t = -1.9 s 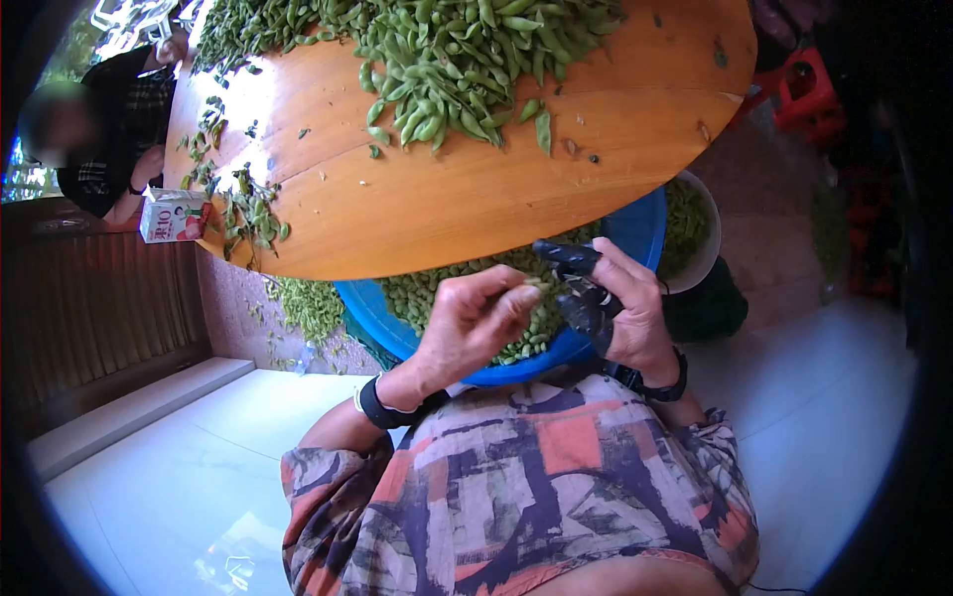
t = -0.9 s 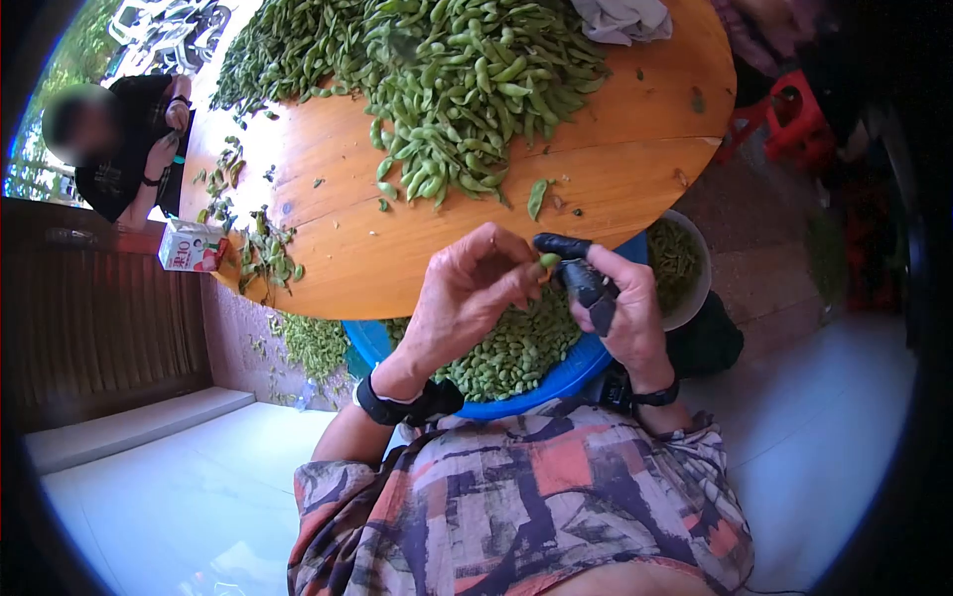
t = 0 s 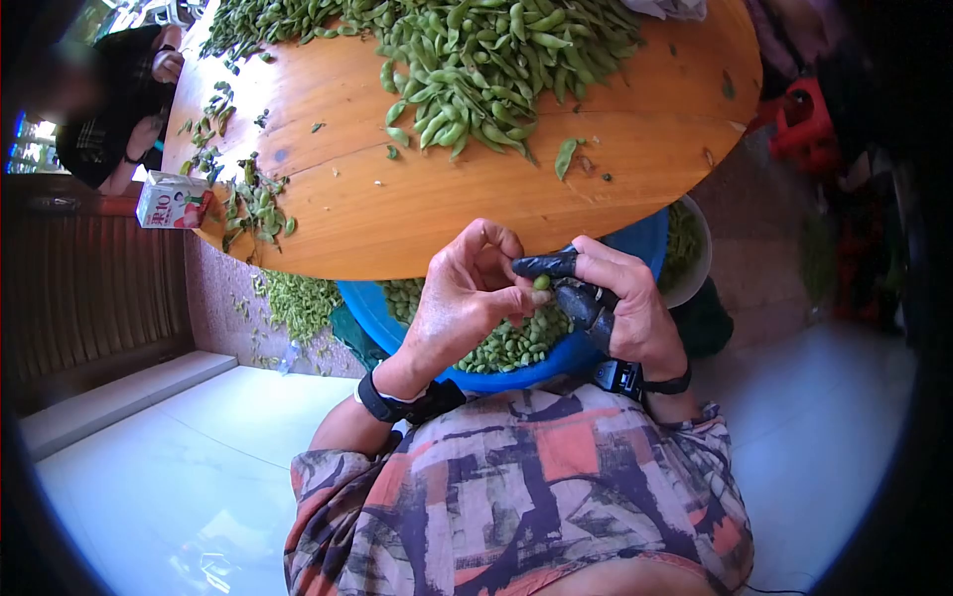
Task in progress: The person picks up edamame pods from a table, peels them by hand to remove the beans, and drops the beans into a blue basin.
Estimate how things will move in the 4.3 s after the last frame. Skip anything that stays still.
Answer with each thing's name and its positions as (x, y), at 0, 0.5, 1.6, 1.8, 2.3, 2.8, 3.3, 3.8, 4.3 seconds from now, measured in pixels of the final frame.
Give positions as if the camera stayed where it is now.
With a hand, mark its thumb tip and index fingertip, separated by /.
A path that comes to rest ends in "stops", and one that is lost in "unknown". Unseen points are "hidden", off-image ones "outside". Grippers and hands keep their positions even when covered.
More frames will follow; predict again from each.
green edamame pod: (541, 283) (537, 297) (485, 288) (362, 239) hidden hidden hidden hidden hidden
green edamame pod: hidden hidden hidden hidden hidden (523, 230) (536, 260) (529, 259) (506, 270)
left hand: (538, 292)/(516, 256) (523, 297)/(533, 265) (484, 296)/(483, 285) (359, 261)/(344, 226) (461, 141)/(454, 131) (515, 249)/(513, 246) (515, 268)/(515, 271) (517, 261)/(525, 282) (502, 262)/(514, 252)
right hand: (571, 312)/(550, 273) (562, 314)/(550, 289) (590, 287)/(573, 263) (610, 275)/(597, 251) (608, 264)/(590, 235) (549, 261)/(527, 236) (569, 255)/(533, 247) (555, 280)/(546, 258) (538, 304)/(530, 272)

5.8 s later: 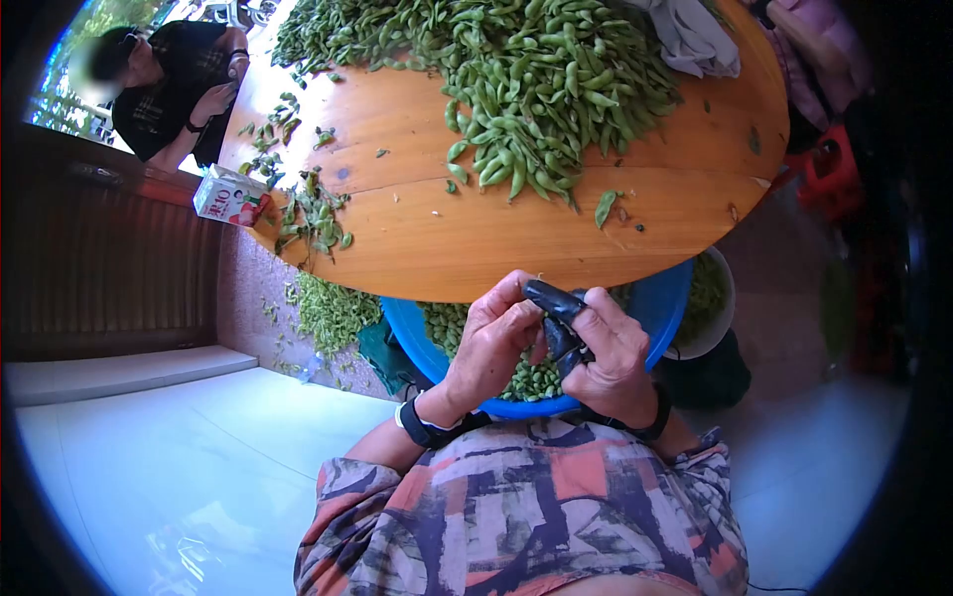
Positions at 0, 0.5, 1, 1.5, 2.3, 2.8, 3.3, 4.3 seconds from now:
green edamame pod: hidden (550, 302) (658, 267) hidden hidden hidden hidden hidden
green edamame pod: (457, 173) (457, 173) (457, 173) (454, 170) (556, 302) (561, 326) (566, 330) (571, 326)
left hand: (534, 293)/(546, 295) (537, 287)/(545, 308) (560, 368)/(566, 358) (446, 167)/(461, 153) (548, 302)/(530, 280) (553, 329)/(540, 301) (562, 334)/(554, 275) (565, 328)/(561, 283)
right hand: (575, 346)/(556, 303) (584, 331)/(565, 279) (697, 310)/(683, 269) (752, 304)/(754, 264) (587, 300)/(565, 307) (586, 334)/(564, 317) (587, 344)/(577, 324) (591, 338)/(573, 330)

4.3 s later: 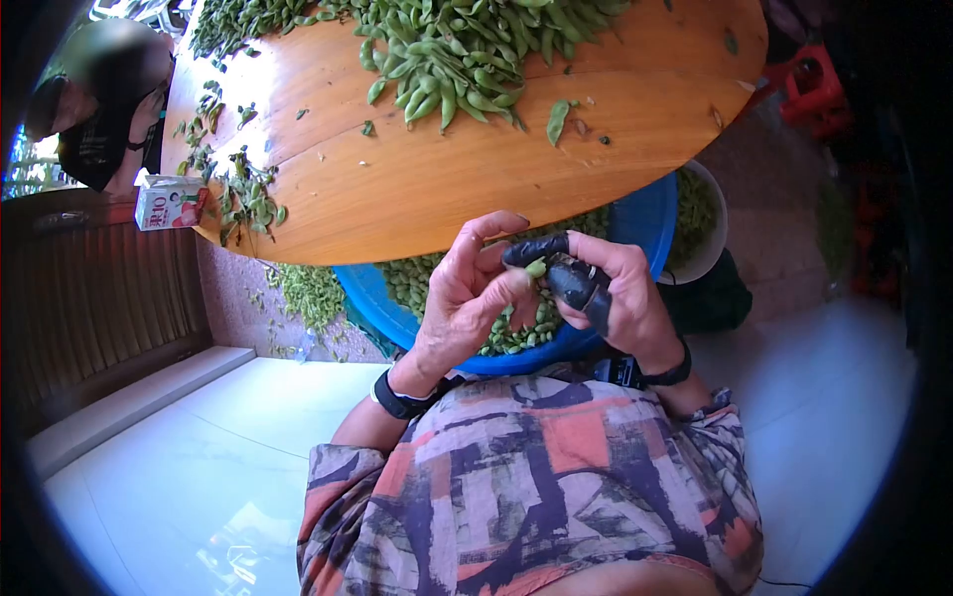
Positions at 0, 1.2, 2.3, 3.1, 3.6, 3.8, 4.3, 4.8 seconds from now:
green edamame pod: (535, 270) (623, 237) hidden hidden hidden hidden hidden hidden
green edamame pod: hidden hidden hidden (461, 175) (284, 182) stops
green edamame pod: hidden hidden hidden (468, 160) (468, 160) (471, 172) (477, 205) (500, 238)
left hand: (528, 273)/(518, 219) (507, 293)/(520, 250) (358, 97)/(360, 80) (431, 178)/(437, 165) (362, 175)/(349, 154) (484, 176)/(470, 155) (480, 223)/(465, 204) (497, 249)/(471, 245)
right hand: (560, 284)/(537, 275) (646, 291)/(647, 255) (724, 228)/(716, 185) (564, 190)/(541, 154) (574, 193)/(558, 159) (575, 197)/(553, 162) (543, 224)/(516, 188) (536, 265)/(508, 233)

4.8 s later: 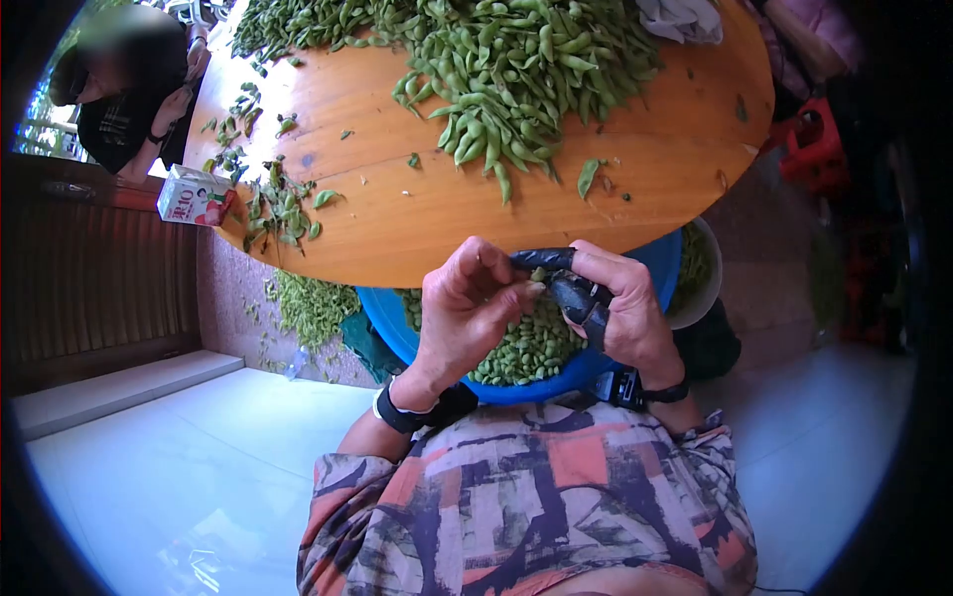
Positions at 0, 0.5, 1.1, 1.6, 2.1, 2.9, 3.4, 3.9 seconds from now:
green edamame pod: (538, 276) (541, 310) (572, 309) hidden hidden hidden hidden hidden
green edamame pod: (503, 182) (503, 182) (503, 182) (526, 225) (546, 269) (558, 286) (536, 274) (547, 279)
left hand: (530, 285)/(508, 280) (532, 322)/(531, 304) (548, 328)/(558, 305) (497, 185)/(488, 176) (535, 285)/(536, 272) (546, 294)/(545, 288) (535, 289)/(537, 295) (546, 290)/(565, 270)
right hand: (565, 301)/(543, 272) (611, 315)/(594, 282) (578, 319)/(574, 287) (755, 271)/(761, 254) (574, 298)/(558, 263) (595, 292)/(563, 281) (578, 325)/(563, 286) (575, 326)/(579, 292)

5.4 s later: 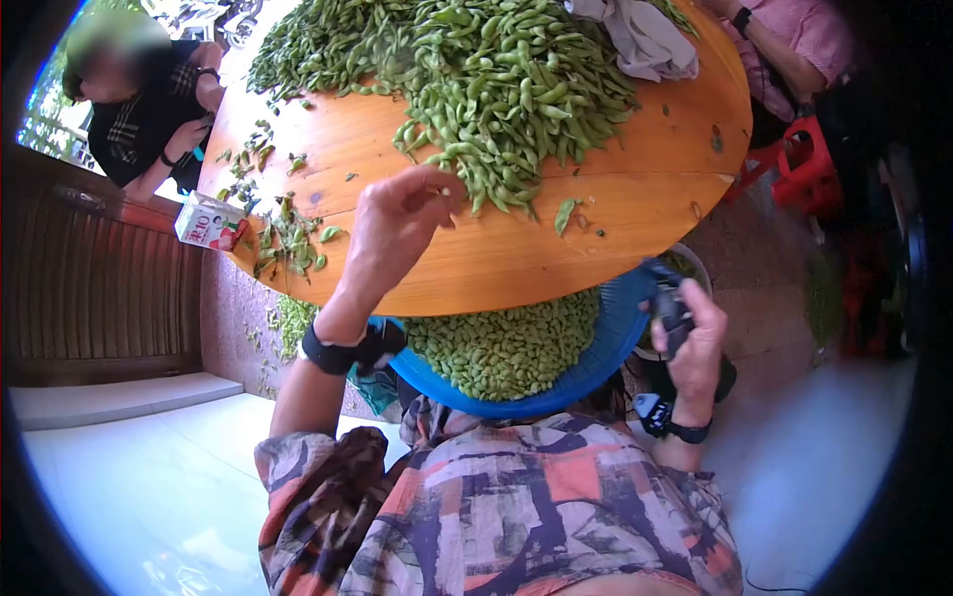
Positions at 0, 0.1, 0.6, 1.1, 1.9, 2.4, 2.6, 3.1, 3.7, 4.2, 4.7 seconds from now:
green edamame pod: (448, 192) (490, 229) (506, 260) (513, 249) (536, 288) (528, 300) (524, 292) (521, 296) (641, 282) hidden hidden
green edamame pod: hidden hidden hidden hidden (532, 231) (532, 231) (532, 231) (532, 231) (532, 231) (530, 256) (528, 283)
left hand: (448, 194)/(453, 183) (467, 234)/(475, 224) (493, 282)/(493, 263) (499, 277)/(500, 259) (523, 302)/(503, 294) (525, 310)/(518, 278) (524, 300)/(526, 277) (503, 287)/(515, 286) (536, 317)/(543, 314) (530, 250)/(525, 239) (517, 296)/(511, 283)
right hand: (669, 301)/(655, 291) (603, 309)/(587, 292) (546, 273)/(526, 266) (570, 276)/(559, 252) (563, 284)/(535, 292) (558, 331)/(552, 302) (550, 324)/(548, 289) (543, 306)/(539, 259) (710, 311)/(668, 271) (671, 305)/(659, 282) (552, 305)/(537, 305)

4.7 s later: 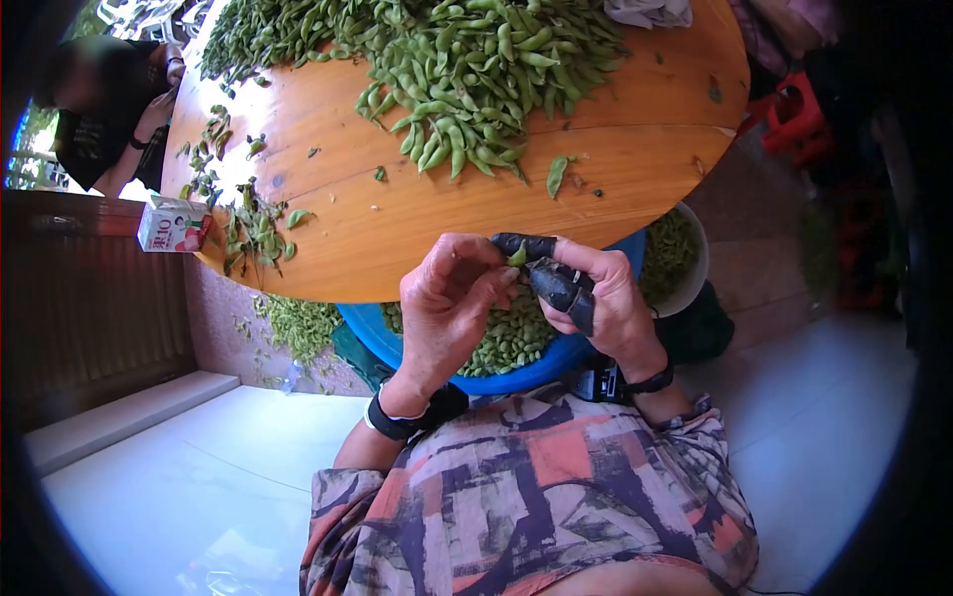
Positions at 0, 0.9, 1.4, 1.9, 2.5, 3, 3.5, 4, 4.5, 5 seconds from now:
green edamame pod: (518, 256) (552, 302) hidden hidden hidden hidden hidden hidden hidden hidden
green edamame pod: hidden hidden hidden (490, 221) (531, 248) (550, 284) hidden hidden hidden hidden
green edamame pod: hidden hidden hidden hidden hidden hidden hidden (417, 150) (531, 243) (536, 264)
left hand: (507, 273)/(499, 258) (543, 292)/(540, 259) (400, 137)/(392, 135) (475, 235)/(481, 225) (523, 264)/(503, 250) (542, 282)/(526, 255) (384, 142)/(390, 126) (410, 168)/(417, 159) (519, 253)/(523, 245) (540, 277)/(541, 264)
right hand: (548, 281)/(531, 282) (557, 305)/(546, 269) (730, 249)/(736, 233) (577, 247)/(543, 248) (563, 265)/(533, 264) (580, 303)/(560, 276) (714, 277)/(712, 243) (651, 252)/(629, 233) (560, 262)/(531, 230) (561, 286)/(545, 258)

